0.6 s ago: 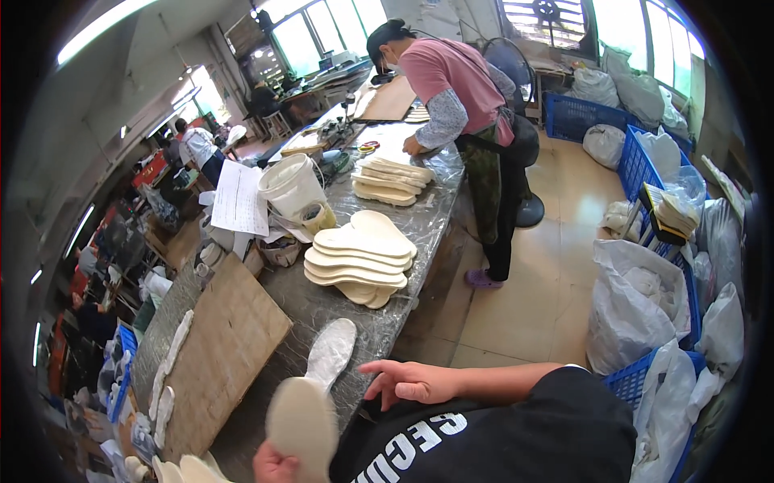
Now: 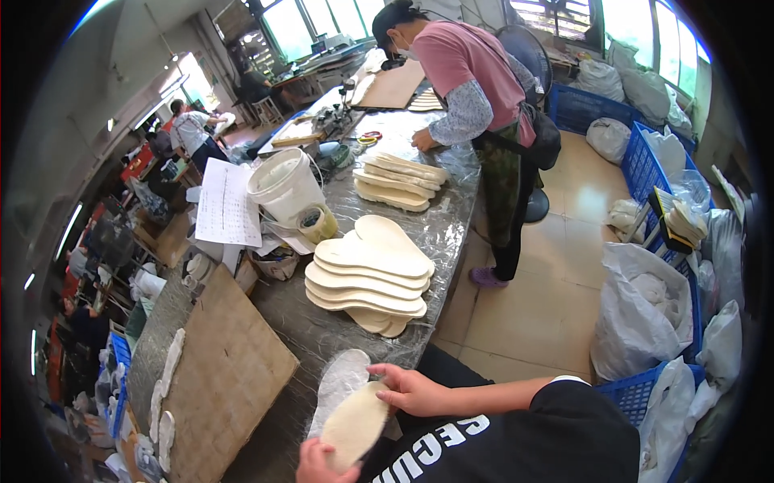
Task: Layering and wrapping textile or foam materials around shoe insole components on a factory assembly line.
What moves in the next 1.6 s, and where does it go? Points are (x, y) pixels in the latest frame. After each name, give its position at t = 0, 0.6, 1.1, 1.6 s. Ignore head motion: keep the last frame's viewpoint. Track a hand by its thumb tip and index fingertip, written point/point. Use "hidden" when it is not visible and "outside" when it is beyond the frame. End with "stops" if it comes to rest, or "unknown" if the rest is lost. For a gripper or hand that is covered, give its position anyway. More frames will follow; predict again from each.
cream foam insole: (354, 425) (305, 431) (332, 434) (346, 426)
left hand: (352, 466)/(324, 449) (316, 479)/(296, 459) (323, 477)/(307, 447) (344, 469)/(318, 443)
right hand: (377, 394)/(365, 373) (399, 382)/(391, 372) (389, 375)/(377, 356) (395, 383)/(375, 373)

